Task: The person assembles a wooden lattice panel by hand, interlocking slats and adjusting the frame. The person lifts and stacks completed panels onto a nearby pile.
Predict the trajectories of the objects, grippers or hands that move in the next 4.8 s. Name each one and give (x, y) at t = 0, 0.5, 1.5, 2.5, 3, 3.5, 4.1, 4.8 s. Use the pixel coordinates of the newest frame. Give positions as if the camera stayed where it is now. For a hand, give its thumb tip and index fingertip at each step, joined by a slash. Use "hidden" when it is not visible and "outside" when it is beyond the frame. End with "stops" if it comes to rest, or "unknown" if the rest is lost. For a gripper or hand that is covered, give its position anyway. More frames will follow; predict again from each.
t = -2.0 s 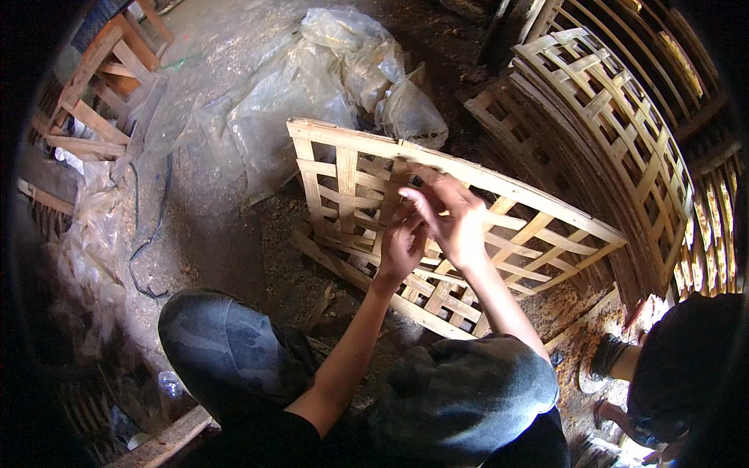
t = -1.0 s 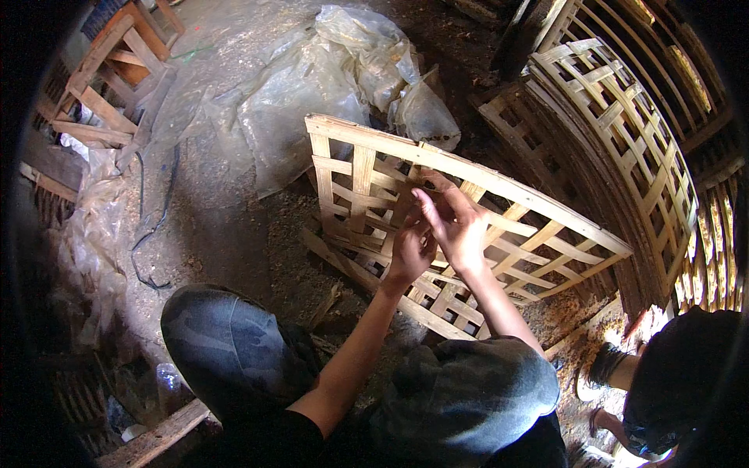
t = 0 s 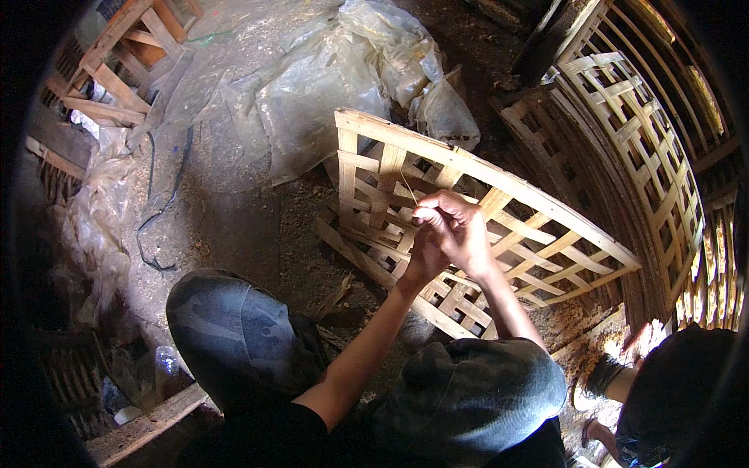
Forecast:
woven bamboo lattice panel: (459, 225) (461, 226) (477, 220) (458, 220) (458, 224) stops
left hand: (460, 234)/(460, 219) (461, 233)/(460, 210) (465, 233)/(462, 214) (382, 177)/(395, 178) (358, 170)/(372, 179) (379, 257)/(369, 258) (426, 259)/(429, 267) (357, 241)/(356, 243)
right hand: (420, 214)/(416, 209) (430, 273)/(435, 265) (533, 230)/(535, 224) stops

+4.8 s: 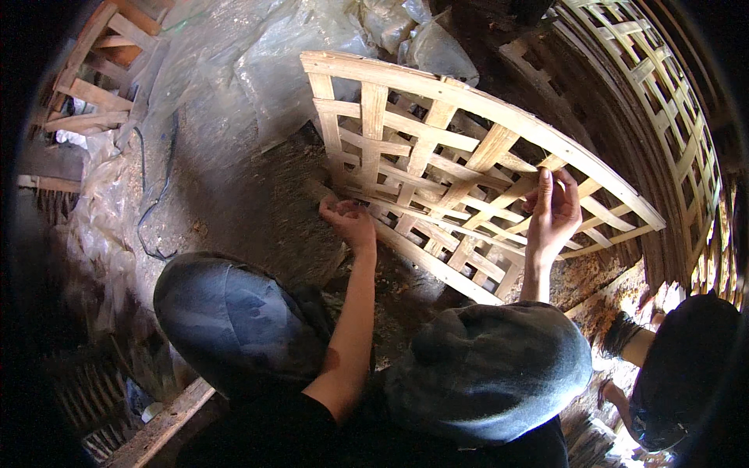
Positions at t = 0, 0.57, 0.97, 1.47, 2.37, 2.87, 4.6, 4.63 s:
left hand: (353, 198)/(352, 201) (412, 211)/(405, 209) (414, 206)/(414, 203) (381, 207)/(385, 210) (369, 201)/(372, 201) (357, 197)/(364, 188) (381, 169)/(377, 171) (380, 168)/(378, 171)

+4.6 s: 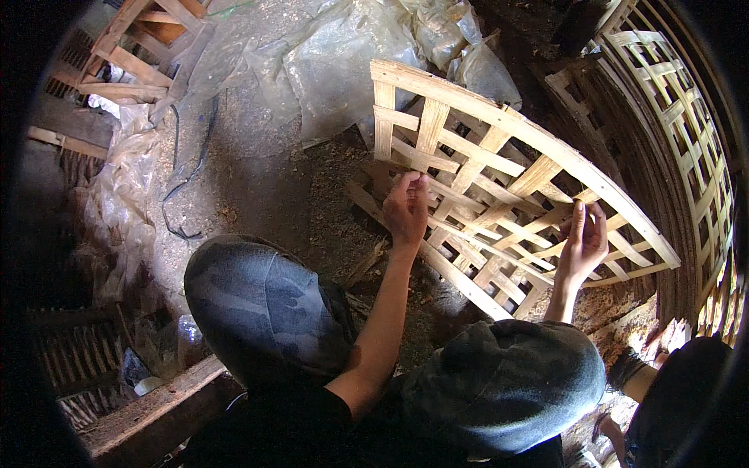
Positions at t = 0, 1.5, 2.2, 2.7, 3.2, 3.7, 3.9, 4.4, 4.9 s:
left hand: (424, 177)/(422, 179) (366, 158)/(382, 170) (440, 188)/(442, 185) (435, 169)/(438, 172) (377, 169)/(383, 176) (373, 163)/(373, 162) (375, 165)/(361, 161) (395, 150)/(390, 152) (379, 165)/(323, 143)

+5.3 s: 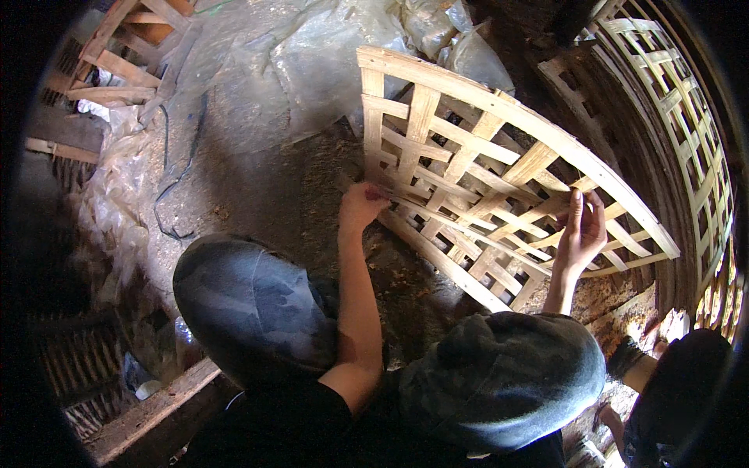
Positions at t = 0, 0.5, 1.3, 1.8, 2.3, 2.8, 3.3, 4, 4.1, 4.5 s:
woven bamboo lattice panel: (494, 181) (522, 188) (511, 173) (497, 200) (490, 197) (484, 196) (472, 245) stops
woven bamboo lattice panel: (679, 110) (679, 110) (679, 110) (679, 110) (679, 110) (679, 110) (705, 145) hidden hidden (549, 121)
left hand: (386, 205)/(377, 193) (445, 225)/(433, 223) (427, 179)/(411, 180) (413, 204)/(397, 194) (395, 205)/(382, 200) (407, 192)/(393, 185) (404, 184)/(406, 174) (406, 160)/(412, 150) (412, 143)/(417, 130) (440, 163)/(441, 143)
right hand: (575, 194)/(576, 187) (576, 196)/(576, 188) (583, 177)/(581, 176) (534, 176)/(543, 179) (499, 169)/(515, 180) (510, 179)/(524, 167) (685, 187)/(696, 213) (712, 172)/(715, 198) (682, 171)/(688, 200) (534, 221)/(551, 236)

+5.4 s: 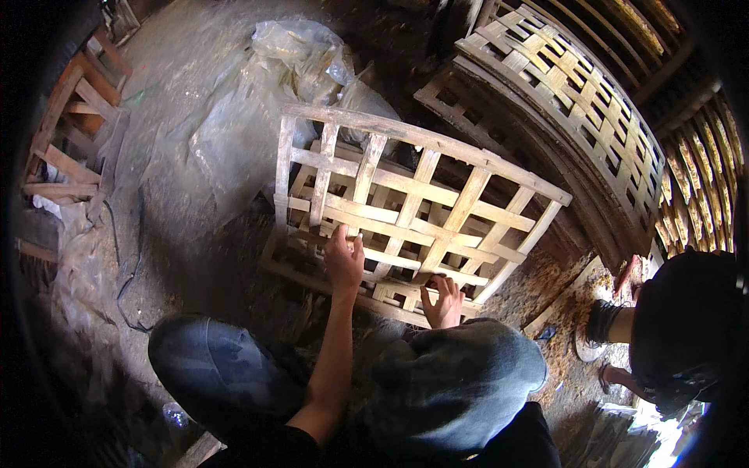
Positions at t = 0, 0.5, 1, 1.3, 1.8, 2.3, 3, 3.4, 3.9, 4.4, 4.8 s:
woven bamboo lattice panel: (407, 214) (403, 217) (399, 216) (400, 218) (398, 220) (399, 217) (396, 218) (399, 216) (397, 220) (391, 217) (389, 216)
right hand: (422, 290)/(431, 277) (464, 242)/(468, 233) (423, 254)/(426, 246) (429, 266)/(444, 234) (436, 263)/(443, 249) (458, 232)/(460, 226) (458, 233)/(461, 228) (456, 234)/(460, 231) (465, 232)/(468, 238) (469, 207)/(470, 197) (478, 201)/(480, 193)

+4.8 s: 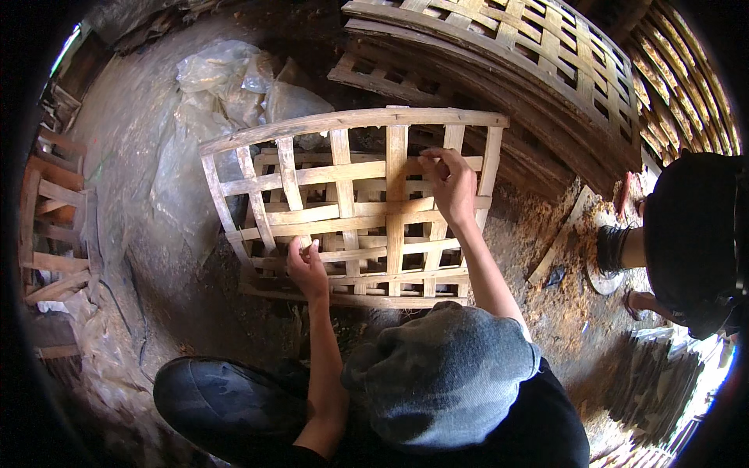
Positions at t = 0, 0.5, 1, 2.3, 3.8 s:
right hand: (429, 162)/(429, 153) (420, 148)/(417, 144) (386, 166)/(387, 158) (352, 286)/(344, 279) (404, 200)/(407, 189)

